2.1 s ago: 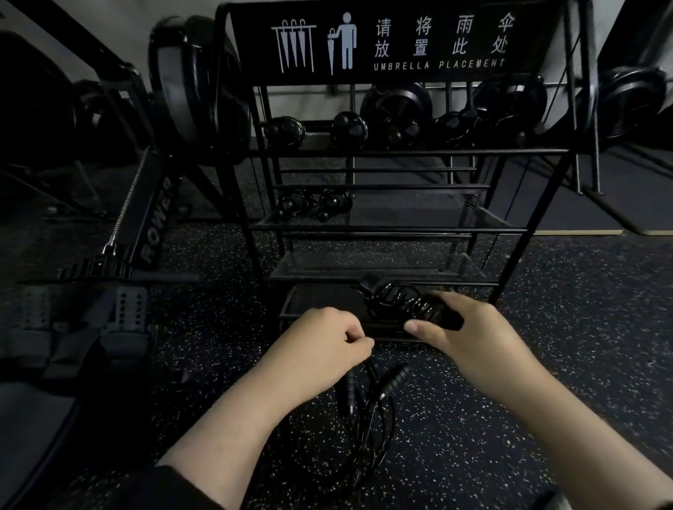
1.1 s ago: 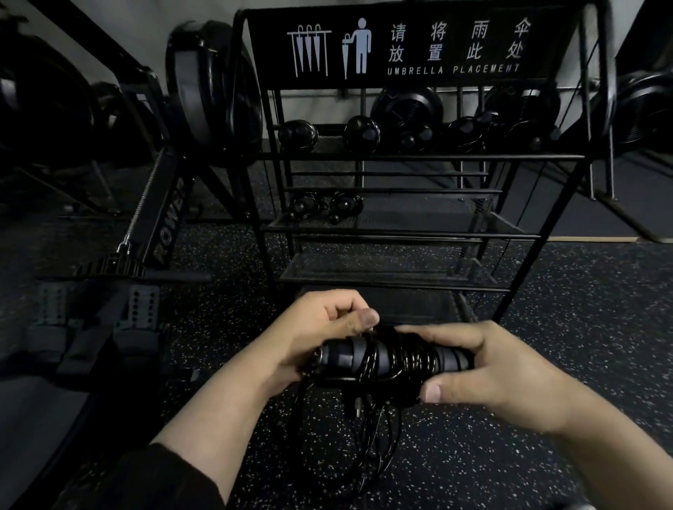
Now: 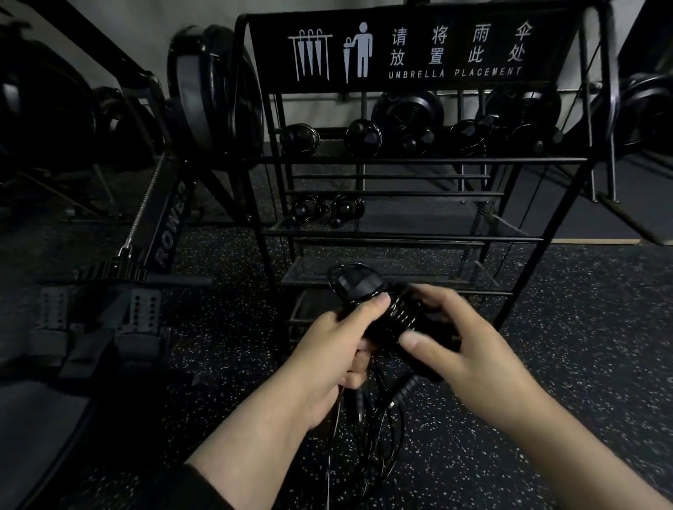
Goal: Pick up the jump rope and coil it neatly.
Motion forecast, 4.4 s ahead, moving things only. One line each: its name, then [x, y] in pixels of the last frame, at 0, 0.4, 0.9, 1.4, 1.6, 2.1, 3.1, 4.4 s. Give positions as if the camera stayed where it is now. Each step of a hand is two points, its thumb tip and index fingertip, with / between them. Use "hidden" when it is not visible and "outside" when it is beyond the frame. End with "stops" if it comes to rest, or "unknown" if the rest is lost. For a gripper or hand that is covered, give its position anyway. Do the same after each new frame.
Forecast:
black jump rope with foam handles: [397, 313] [415, 305] [411, 301] [410, 318] [415, 327] [440, 307] [424, 319] [411, 326]
left hand: [393, 296]/[394, 329] [406, 307]/[398, 330] [399, 300]/[395, 327] [409, 312]/[416, 322] [410, 316]/[417, 332] [401, 361]/[401, 326] [418, 317]/[422, 293] [393, 295]/[394, 282]
right hand: [401, 345]/[407, 281] [401, 342]/[425, 288] [408, 327]/[406, 294] [411, 333]/[406, 286] [398, 362]/[403, 292] [419, 327]/[440, 277] [401, 329]/[415, 287] [390, 335]/[404, 270]

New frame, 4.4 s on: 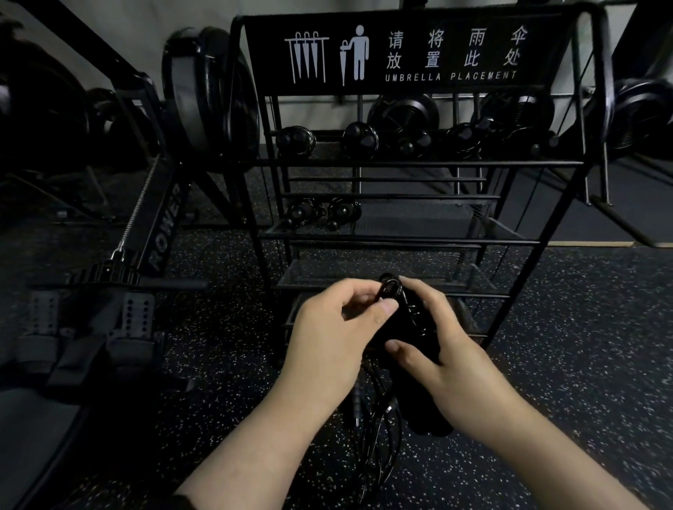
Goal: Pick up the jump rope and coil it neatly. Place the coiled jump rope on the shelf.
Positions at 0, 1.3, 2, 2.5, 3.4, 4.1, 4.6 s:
black jump rope with foam handles: [410, 331] [411, 329] [413, 349] [409, 373] [391, 341] [393, 312] [386, 213]
left hand: [391, 299]/[392, 287] [380, 303]/[386, 287] [387, 322]/[401, 322] [399, 352]/[402, 357] [371, 298]/[381, 299] [358, 268]/[371, 283] [310, 231]/[317, 236]
right hand: [389, 341]/[403, 275] [392, 335]/[388, 312] [385, 372]/[397, 289] [386, 402]/[394, 365] [393, 329]/[392, 292] [401, 322]/[393, 316] [386, 209]/[389, 217]

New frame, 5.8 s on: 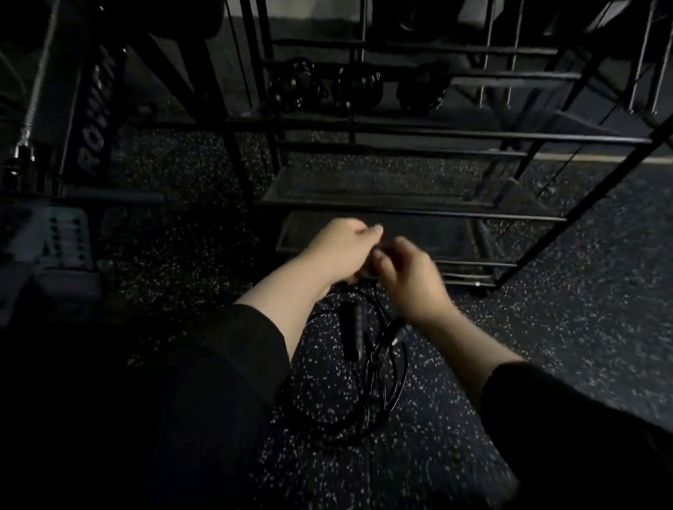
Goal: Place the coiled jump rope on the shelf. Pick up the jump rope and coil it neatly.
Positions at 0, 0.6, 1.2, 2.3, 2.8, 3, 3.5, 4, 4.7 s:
black jump rope with foam handles: [368, 352] [365, 339] [355, 340] hidden hidden hidden hidden hidden hidden
left hand: [384, 223]/[382, 247] [317, 325]/[312, 339] [324, 347]/[339, 312] [379, 325]/[341, 274] [319, 197]/[358, 224] [366, 175]/[420, 197] [400, 372]/[412, 335] [409, 291]/[415, 302] [363, 215]/[362, 249]
right hand: [375, 254]/[373, 258] [356, 362]/[351, 342] [344, 356]/[349, 335] outside/[665, 406] [461, 332]/[467, 302] [401, 353]/[400, 314] [499, 252]/[520, 227] [481, 281]/[479, 251] [457, 298]/[457, 273]

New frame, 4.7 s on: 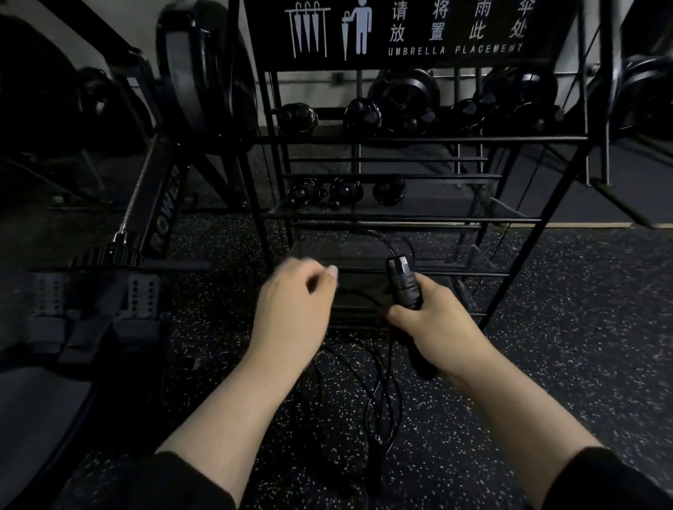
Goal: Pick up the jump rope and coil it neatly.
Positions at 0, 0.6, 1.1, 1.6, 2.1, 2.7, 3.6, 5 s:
black jump rope with foam handles: [407, 305] [394, 313] [402, 313] [392, 317] [394, 320] [413, 309] [367, 322] [396, 320]
left hand: [331, 269]/[333, 286] [338, 261]/[349, 265] [340, 254]/[357, 262] [322, 235]/[339, 245] [325, 239]/[344, 241] [393, 324]/[386, 319] [361, 270]/[375, 290] [347, 261]/[375, 284]
right hand: [385, 312]/[382, 298] [365, 324]/[365, 312] [376, 317]/[374, 303] [369, 323]/[366, 311] [379, 324]/[377, 314] [402, 268]/[403, 267] [348, 336]/[343, 284] [394, 315]/[367, 315]

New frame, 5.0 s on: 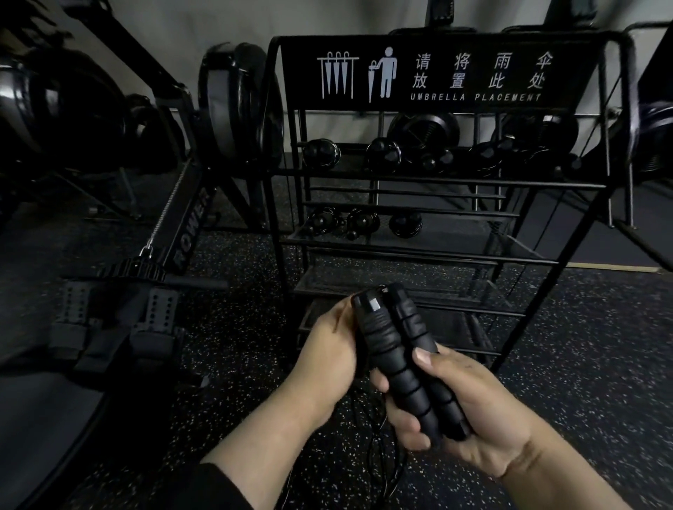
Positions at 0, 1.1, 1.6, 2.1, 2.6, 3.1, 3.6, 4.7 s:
black jump rope with foam handles: [406, 360] [368, 421] [398, 361] [432, 322] [382, 428] [399, 377] [423, 322] [361, 419]
left hand: [361, 296]/[388, 320] [387, 402]/[377, 394] [388, 358]/[397, 364] [393, 348]/[398, 371] [399, 409]/[383, 390] [395, 364]/[393, 352] [386, 339]/[404, 355] [390, 394]/[380, 380]
right hand: [404, 355]/[378, 352] [359, 444]/[362, 419] [406, 373]/[393, 357] [424, 327]/[447, 325] [385, 444]/[379, 391] [423, 394]/[391, 365] [426, 324]/[416, 313] [370, 445]/[374, 404]

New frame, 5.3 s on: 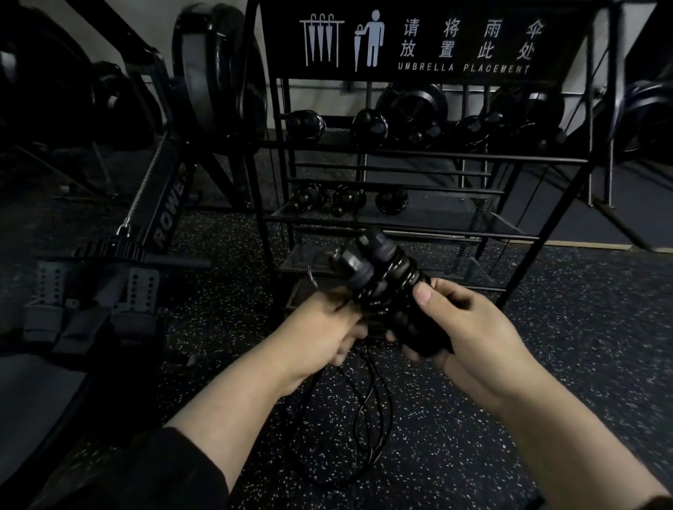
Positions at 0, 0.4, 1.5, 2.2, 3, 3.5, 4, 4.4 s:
black jump rope with foam handles: [393, 289] [401, 284] [343, 385] [395, 275] [378, 300] [384, 290] [388, 281] [380, 287]
left hand: [362, 308]/[372, 325] [371, 306]/[380, 325] [380, 346]/[367, 336] [365, 297]/[370, 322] [393, 285]/[399, 298] [397, 288]/[398, 302] [390, 290]/[380, 307] [390, 282]/[390, 305]
right hand: [410, 288]/[398, 303] [420, 290]/[420, 289] [358, 398]/[363, 362] [429, 286]/[408, 267] [354, 336]/[388, 291] [373, 327]/[392, 294] [386, 304]/[397, 260] [383, 316]/[383, 262]

